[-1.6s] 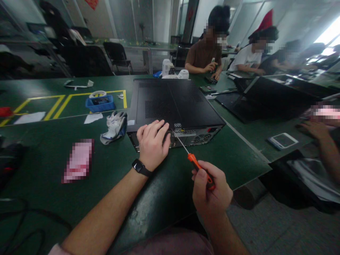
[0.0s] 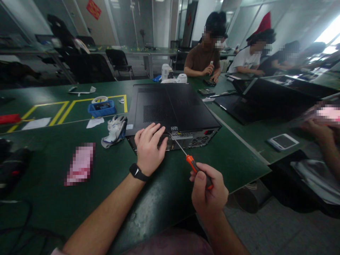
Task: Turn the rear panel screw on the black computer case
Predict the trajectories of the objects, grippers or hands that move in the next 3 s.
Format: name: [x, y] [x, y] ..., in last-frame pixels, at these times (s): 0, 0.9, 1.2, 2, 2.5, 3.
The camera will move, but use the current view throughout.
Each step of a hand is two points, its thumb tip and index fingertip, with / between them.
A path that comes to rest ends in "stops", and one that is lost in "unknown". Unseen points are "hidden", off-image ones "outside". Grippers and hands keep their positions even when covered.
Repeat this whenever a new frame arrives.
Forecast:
orange-handled screwdriver: [192, 163] [199, 169] [199, 170] [198, 172] [192, 171] [178, 176]
small screw: hidden [175, 140] [175, 140] [175, 142] [173, 158] [164, 177]
left hand: [165, 138]/[166, 128] [177, 129]/[172, 137] [177, 129]/[172, 136] [176, 131]/[172, 136] [176, 157]/[174, 161] [164, 178]/[163, 183]
right hand: [197, 172]/[197, 165] [208, 178]/[206, 171] [208, 179]/[205, 173] [207, 180]/[204, 173] [199, 178]/[196, 172] [184, 183]/[179, 175]

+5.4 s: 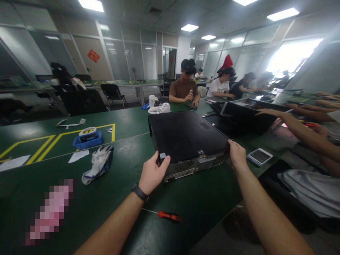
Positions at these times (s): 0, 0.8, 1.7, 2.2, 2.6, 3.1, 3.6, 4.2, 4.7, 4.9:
black computer case: [189, 140] [198, 133] [197, 134] [192, 137] [188, 140] [167, 141] [146, 143] stops
left hand: [170, 156]/[167, 153] [191, 145]/[184, 143] [190, 145]/[183, 143] unknown
right hand: [230, 139]/[227, 140] [237, 131]/[238, 131] [236, 131]/[235, 133] unknown

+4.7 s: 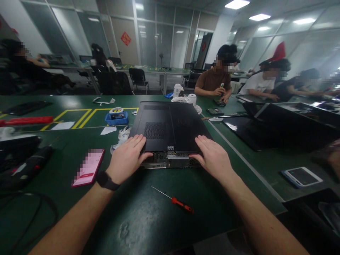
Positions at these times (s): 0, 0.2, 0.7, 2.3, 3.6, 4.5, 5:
black computer case: [170, 132] [170, 132] [170, 133] [211, 138] [222, 130] [222, 131] [219, 130]
left hand: [152, 153]/[148, 139] [152, 153]/[148, 140] [146, 154]/[146, 143] [186, 146]/[183, 137] [211, 139]/[202, 125] [211, 141]/[202, 130] [200, 134]/[196, 130]
right hand: [191, 154]/[194, 139] [191, 154]/[195, 140] [198, 153]/[197, 142] [260, 155]/[252, 151] [265, 142]/[272, 137] [247, 152]/[256, 139] unknown

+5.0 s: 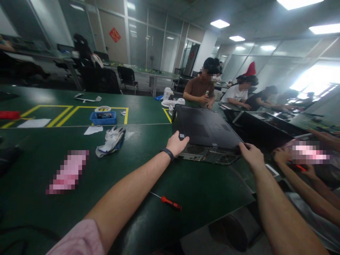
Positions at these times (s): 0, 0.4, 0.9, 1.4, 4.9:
black computer case: [205, 132] [199, 137] [180, 138] [158, 136] [157, 133]

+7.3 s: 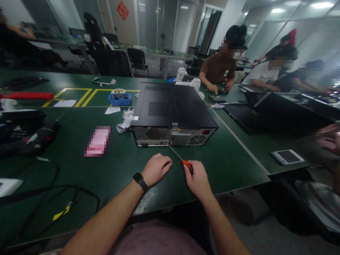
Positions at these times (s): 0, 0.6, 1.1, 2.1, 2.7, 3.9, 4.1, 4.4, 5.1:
orange-handled screwdriver: [184, 162] [183, 162] [186, 161] [186, 163] [186, 163] [184, 162] [185, 163] [185, 163] [197, 156]
small screw: hidden [166, 155] [168, 151] [163, 146] [164, 148] [163, 147] [165, 146] [163, 144] [178, 125]
left hand: [171, 164]/[172, 166] [165, 156]/[166, 155] [167, 154]/[168, 151] [165, 146]/[162, 145] [165, 148]/[162, 146] [164, 147]/[161, 145] [164, 147]/[162, 145] [164, 145]/[161, 143] [179, 130]/[176, 129]
right hand: [185, 166]/[185, 165] [185, 166]/[185, 165] [186, 165]/[186, 163] [186, 166]/[186, 164] [187, 167]/[186, 164] [185, 166]/[184, 164] [185, 167]/[184, 164] [186, 167]/[185, 164] [195, 160]/[199, 154]

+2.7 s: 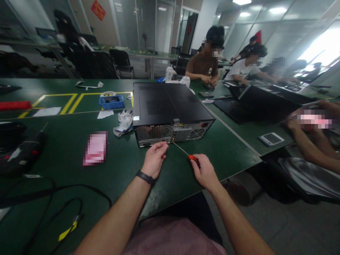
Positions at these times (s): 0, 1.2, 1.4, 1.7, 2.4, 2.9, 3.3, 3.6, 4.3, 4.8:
orange-handled screwdriver: [190, 157] [188, 156] [189, 156] [190, 157] [203, 146] [203, 119] [183, 95] [183, 97] [164, 93] [173, 92]
small screw: [168, 145] [168, 143] [169, 143] [168, 141] [181, 120] [200, 85] [183, 56] [181, 58] [160, 55] [176, 60]
left hand: [170, 144]/[165, 143] [169, 143]/[165, 142] [170, 144]/[166, 142] [169, 141]/[165, 141] [183, 124]/[179, 124] [184, 134]/[181, 135] [180, 137]/[177, 138] stops
right hand: [192, 160]/[190, 158] [190, 160]/[189, 157] [191, 160]/[189, 158] [191, 160]/[190, 158] [202, 150]/[205, 145] [198, 123]/[202, 123] [179, 95]/[182, 102] [179, 97]/[181, 104] [159, 91]/[162, 100] [170, 92]/[171, 100]

